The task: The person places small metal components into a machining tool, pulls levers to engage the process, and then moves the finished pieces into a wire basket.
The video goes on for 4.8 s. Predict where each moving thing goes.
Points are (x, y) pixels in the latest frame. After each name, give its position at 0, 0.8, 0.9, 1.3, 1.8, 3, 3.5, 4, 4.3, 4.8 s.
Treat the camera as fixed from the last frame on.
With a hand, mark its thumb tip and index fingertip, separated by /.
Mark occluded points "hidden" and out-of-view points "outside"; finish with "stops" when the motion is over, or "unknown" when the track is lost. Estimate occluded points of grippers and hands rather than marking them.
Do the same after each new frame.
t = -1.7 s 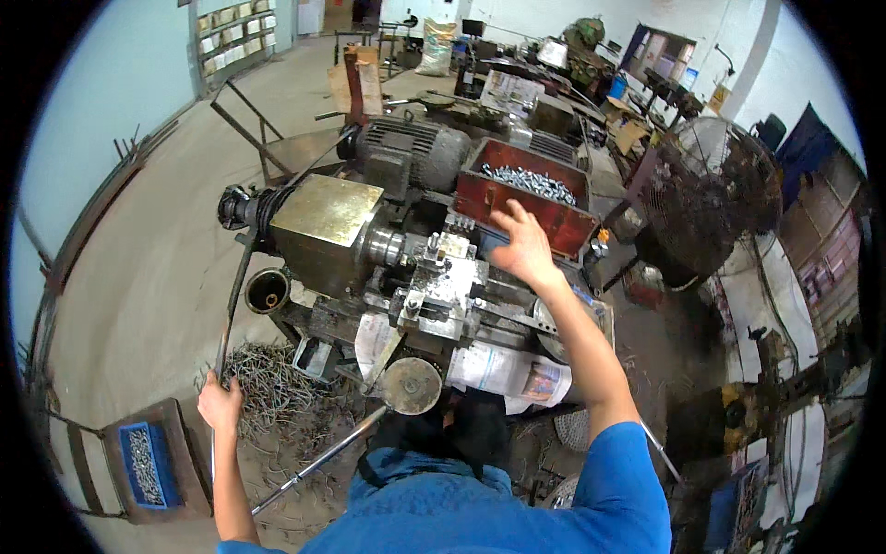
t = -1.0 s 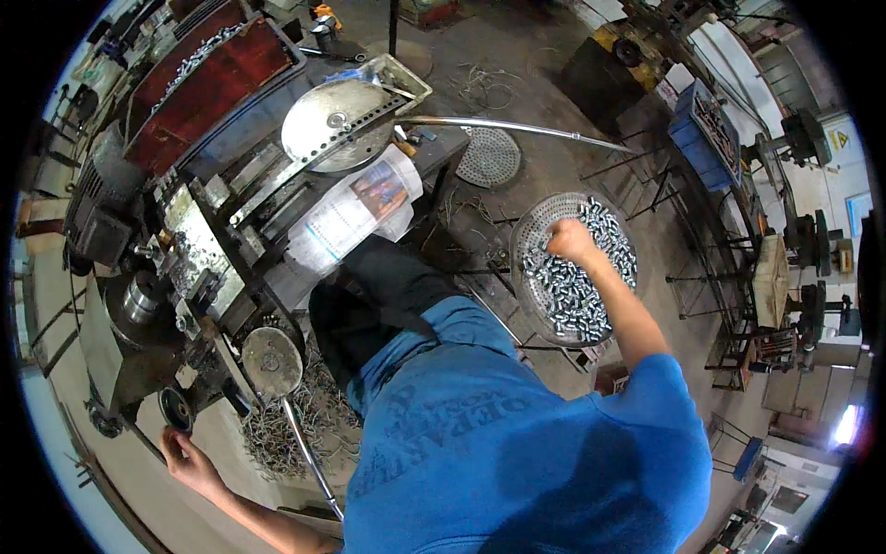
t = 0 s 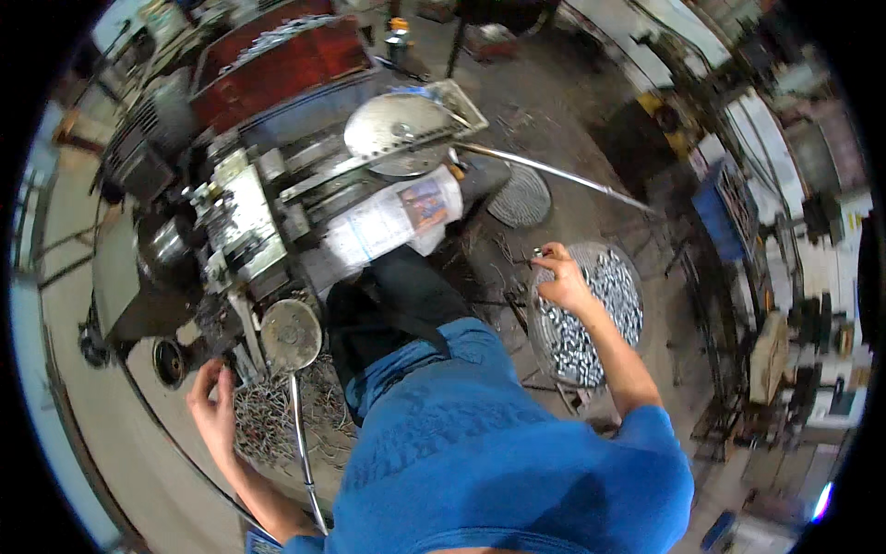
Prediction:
steel feed lever with large disc: (561, 173) (561, 173) (561, 173) (561, 173) (561, 173) (561, 173) (556, 190) (503, 240) (511, 230) (571, 171)
small silver metal fitting: (536, 253) (275, 315) (271, 319) (213, 263) (199, 217) (190, 222) stops
left hand: (225, 368)/(221, 360) (283, 316)/(298, 327) (279, 319)/(295, 329) (200, 390)/(199, 379) (225, 464)/(209, 467) (249, 373)/(237, 366) (259, 417)/(256, 417) (271, 424)/(270, 423) (261, 405)/(258, 402) (241, 364)/(235, 372)
right hand: (542, 289)/(534, 264) (330, 327)/(290, 323) (326, 325)/(287, 326) (248, 263)/(222, 260) (219, 220)/(213, 216) (458, 166)/(438, 146) (571, 206)/(575, 194) (523, 297)/(525, 275) (538, 281)/(548, 245) (524, 218)/(527, 182)

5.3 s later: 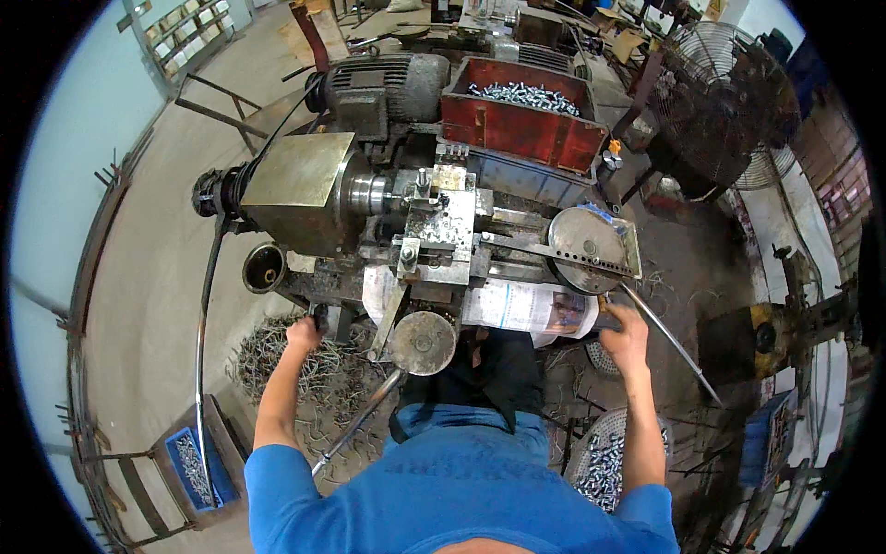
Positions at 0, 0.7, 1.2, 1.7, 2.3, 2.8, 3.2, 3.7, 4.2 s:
long bent steel clamping lever: (204, 313) (215, 325) (235, 323) (231, 307) (205, 312) (209, 308) (228, 315) stops
small silver metal fitting: (392, 195) (388, 197) (425, 166) hidden hidden hidden hidden hidden hidden
small silver metal fitting: hidden hidden hidden hidden hidden (610, 437) (590, 375) (443, 350) (454, 353)
left hand: (320, 331)/(310, 325) (233, 351)/(215, 356) (249, 352)/(241, 355) (243, 343)/(242, 346) (219, 336)/(225, 334) (220, 332)/(225, 331) (284, 321)/(281, 306) (426, 344)/(432, 353) (449, 354)/(446, 358)
right hand: (605, 331)/(609, 306) (402, 215)/(402, 208) (438, 193)/(438, 176) (563, 260)/(557, 224) (617, 452)/(621, 441) (602, 450)/(605, 444) (582, 407)/(585, 385) (461, 393)/(455, 377) (466, 386)/(460, 373)

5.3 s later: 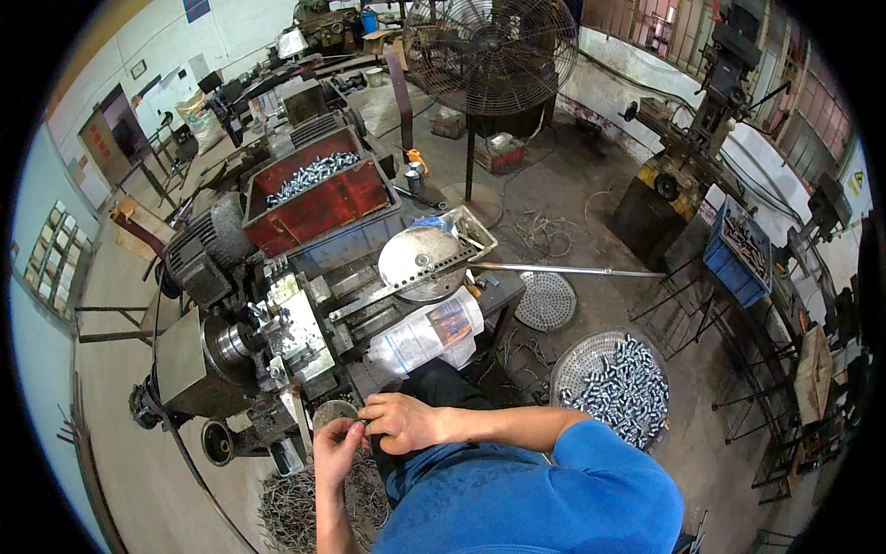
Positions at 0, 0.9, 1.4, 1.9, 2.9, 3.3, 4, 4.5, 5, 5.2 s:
long bent steel clamping lever: (206, 488) (206, 488) (206, 488) (229, 511) (203, 515) stops
steel feed lever with large disc: (573, 270) (573, 270) (573, 270) (573, 270) (573, 270) (556, 270) (512, 341) (515, 329) (484, 312) (484, 312)
small silver metal fitting: (363, 422) (360, 428) (280, 357) (255, 327) (252, 334) stops
left hand: (359, 425)/(362, 428) (361, 431)/(365, 442) (244, 498)/(239, 484) (266, 537)/(255, 540) (268, 482)/(257, 484) (279, 470)/(274, 471) (318, 542)/(319, 543) (305, 509)/(306, 510) (285, 468)/(273, 465) (286, 461)/(278, 471)
right hand: (387, 442)/(373, 433) (390, 440)/(367, 433) (304, 369)/(284, 361) (271, 336)/(266, 330) (340, 323)/(316, 312) (525, 280)/(513, 265) (552, 382)/(556, 375) (568, 356)/(576, 341) (522, 344)/(517, 315) (523, 368)/(519, 351)

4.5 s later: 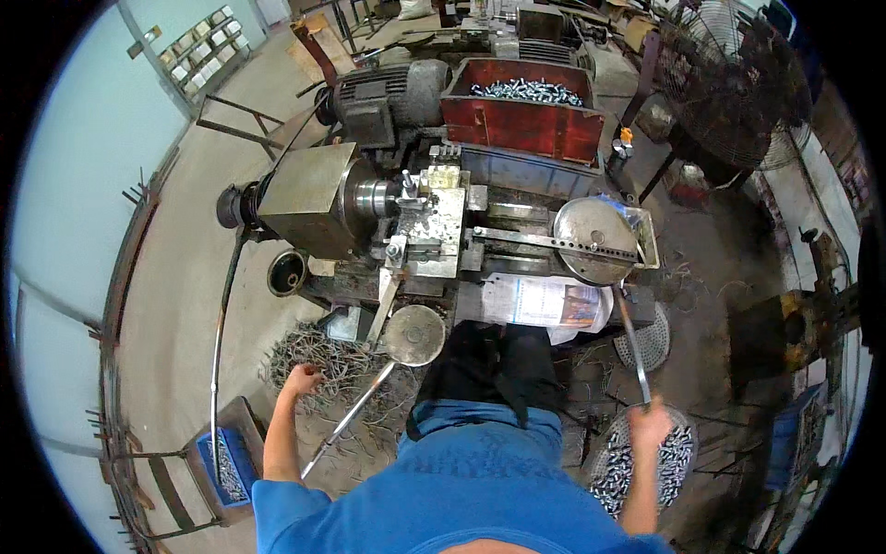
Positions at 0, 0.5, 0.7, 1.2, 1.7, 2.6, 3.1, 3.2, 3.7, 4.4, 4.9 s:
long bent steel clamping lever: (219, 330) (219, 330) (219, 330) (219, 330) (219, 330) (256, 325) (251, 318) (253, 319) (243, 349) stops
steel feed lever with large disc: (637, 360) (691, 341) stops
small silver metal fitting: hidden hidden hidden hidden hidden hidden hidden hidden hidden (610, 441) (507, 338)
left hand: (321, 375)/(319, 376) (330, 329)/(321, 320) (335, 324)/(321, 328) (342, 335)/(332, 331) (211, 337)/(206, 338) (267, 352)/(259, 354) (263, 359)/(258, 355) (265, 355)/(258, 347) (292, 300)/(293, 281) (326, 324)/(330, 306) (448, 324)/(459, 322)
right hand: (640, 409)/(655, 401) (618, 370)/(632, 343) (602, 391)/(609, 374) (598, 322)/(597, 301) (400, 215)/(402, 206) (410, 201)/(414, 190) (542, 184)/(527, 147) (592, 235)/(588, 204) (641, 441)/(644, 430) (603, 452)/(612, 446) (521, 390)/(506, 350)

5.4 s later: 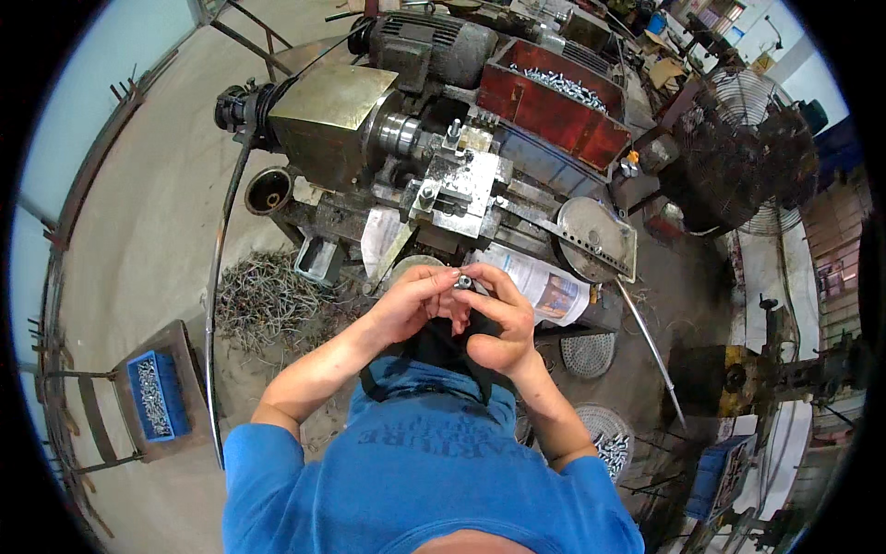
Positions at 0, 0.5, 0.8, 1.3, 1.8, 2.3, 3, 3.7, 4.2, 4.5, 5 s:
long bent steel clamping lever: (216, 260) (216, 260) (216, 260) (216, 260) (216, 260) (221, 260) (210, 245) (187, 235) stops
steel feed lever with large disc: (655, 352) (655, 352) (655, 352) (655, 352) (655, 352) (655, 352) (655, 352) (655, 352) (654, 349) (623, 374) (582, 363)
small silver metal fitting: (462, 281) (456, 269) (423, 242) (407, 223) (409, 197) (428, 141) stops
left hand: (452, 269)/(467, 292) (455, 265)/(441, 276) (425, 236)/(422, 250) (409, 220)/(408, 234) (381, 206)/(380, 203) (209, 294)/(200, 281) (192, 304)/(189, 294) (307, 268)/(296, 256) (282, 272)/(278, 262) (256, 324)/(255, 323) (267, 308)/(267, 305)
right hand: (476, 330)/(461, 294) (465, 313)/(450, 282) (441, 288)/(424, 258) (430, 263)/(408, 236) (434, 228)/(420, 207) (435, 161)/(441, 151) (437, 161)/(437, 155) (527, 210)/(520, 183) (647, 356)/(658, 342) (617, 399)/(626, 394) (558, 413)/(571, 407)

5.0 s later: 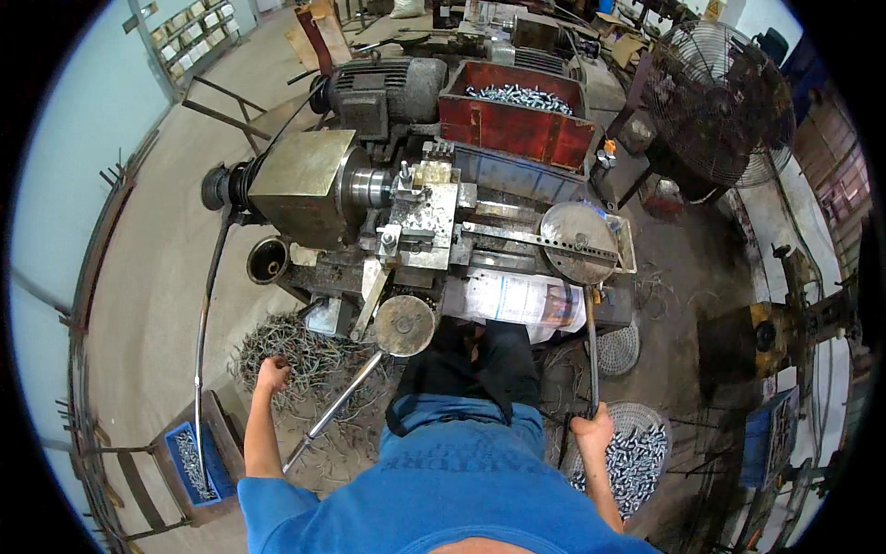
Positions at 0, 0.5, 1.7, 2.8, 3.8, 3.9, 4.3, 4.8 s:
long bent steel clamping lever: (205, 307) (205, 307) (210, 299) (235, 302) (214, 308) (214, 307) (228, 313) (228, 313)
steel feed lever with large disc: (594, 364) (664, 342) (675, 343) stops
small silver metal fitting: hidden hidden hidden hidden (583, 434) (581, 431) (593, 371) (455, 302)
left hand: (287, 368)/(286, 365) (293, 335)/(289, 333) (204, 295)/(198, 290) (245, 335)/(244, 339) (226, 325)/(230, 325) (226, 324)/(230, 324) (261, 319)/(256, 295) (446, 299)/(457, 322)
right hand: (580, 418)/(593, 410) (667, 361)/(685, 340) (408, 209)/(406, 197) (521, 155)/(512, 119) (575, 443)/(580, 437) (577, 439)/(580, 437) (593, 392)/(590, 378) (475, 340)/(459, 314)

